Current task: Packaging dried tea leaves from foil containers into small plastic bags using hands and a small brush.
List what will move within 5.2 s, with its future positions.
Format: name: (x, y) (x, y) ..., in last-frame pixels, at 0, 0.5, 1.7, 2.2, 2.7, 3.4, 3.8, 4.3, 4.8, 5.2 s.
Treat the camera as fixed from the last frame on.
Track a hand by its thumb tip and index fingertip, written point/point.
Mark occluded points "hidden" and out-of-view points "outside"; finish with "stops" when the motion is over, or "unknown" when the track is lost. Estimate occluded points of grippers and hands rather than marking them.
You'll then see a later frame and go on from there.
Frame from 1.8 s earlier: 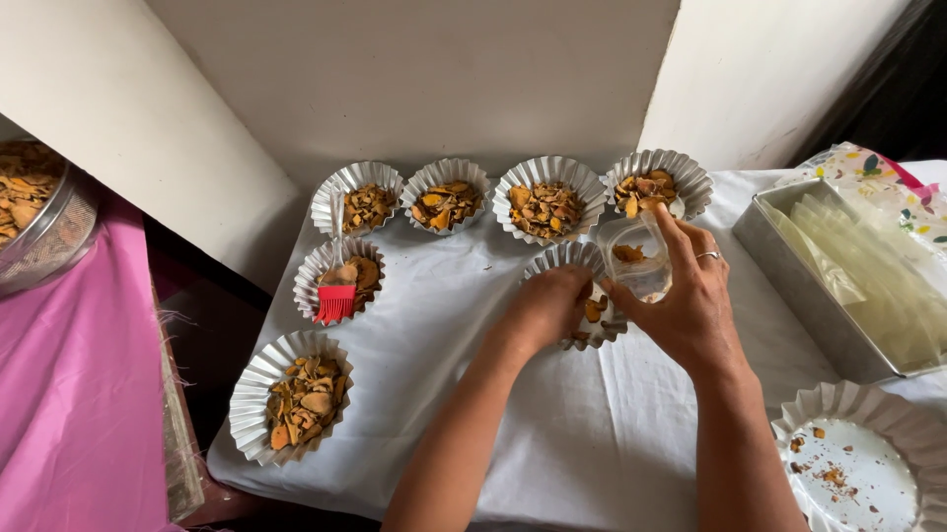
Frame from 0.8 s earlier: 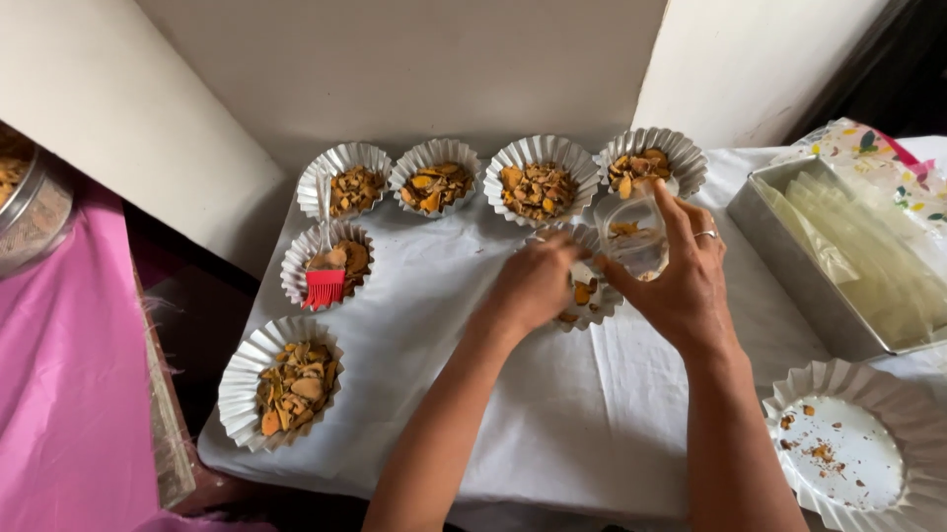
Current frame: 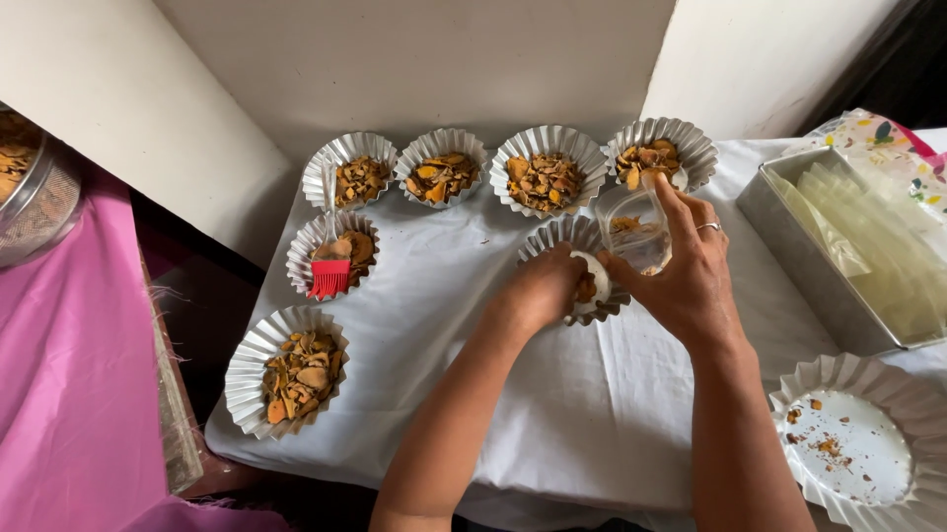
handful of dried tea leaves: (584, 287) (589, 290) (617, 224) hidden hidden hidden hidden hidden hidden hidden
left hand: (575, 299)/(580, 279) (580, 294)/(583, 292) (616, 214)/(630, 180) (558, 298)/(559, 292) (601, 299)/(594, 284) (582, 308)/(580, 298) (593, 302)/(592, 288) (588, 294)/(595, 288) (612, 200)/(621, 191) (567, 240)/(576, 230)

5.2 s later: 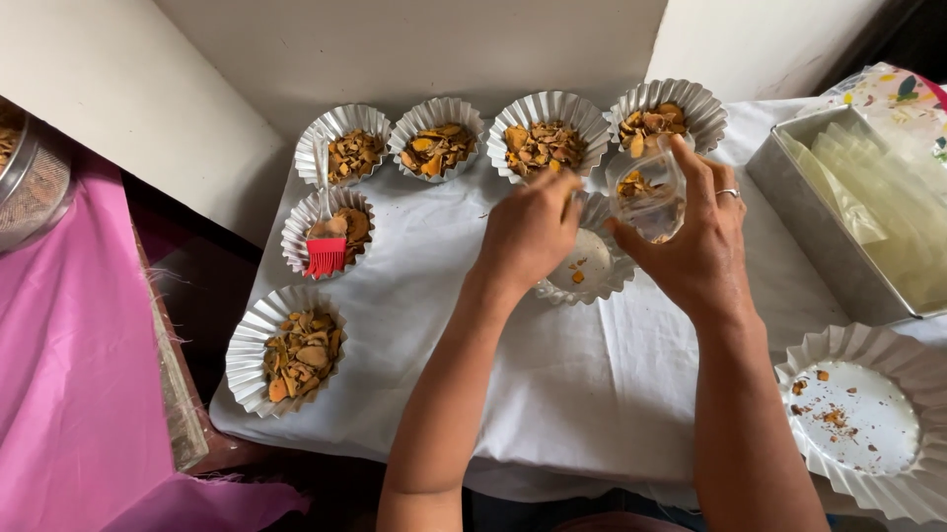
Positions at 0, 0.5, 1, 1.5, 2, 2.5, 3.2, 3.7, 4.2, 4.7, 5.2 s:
small clear plastic zip bag: (647, 197) (643, 198) (646, 201) (638, 205) (647, 200) (647, 200) (634, 214) (618, 244) (605, 251) (603, 256) (614, 248)
left hand: (570, 212)/(580, 202) (590, 288)/(599, 272) (570, 260)/(579, 254) (598, 188)/(594, 179) (582, 272)/(576, 269) (582, 240)/(574, 245) (601, 219)/(607, 200) (600, 241)/(602, 228) (601, 229)/(598, 203) (624, 216)/(618, 204) (594, 198)/(595, 218)
right hand: (616, 234)/(675, 141) (606, 233)/(670, 138) (609, 233)/(670, 140) (604, 239)/(663, 144) (611, 233)/(673, 141) (612, 233)/(675, 139) (606, 243)/(664, 143) (659, 193)/(634, 188) (647, 193)/(629, 183) (643, 196)/(634, 195) (664, 188)/(654, 198)

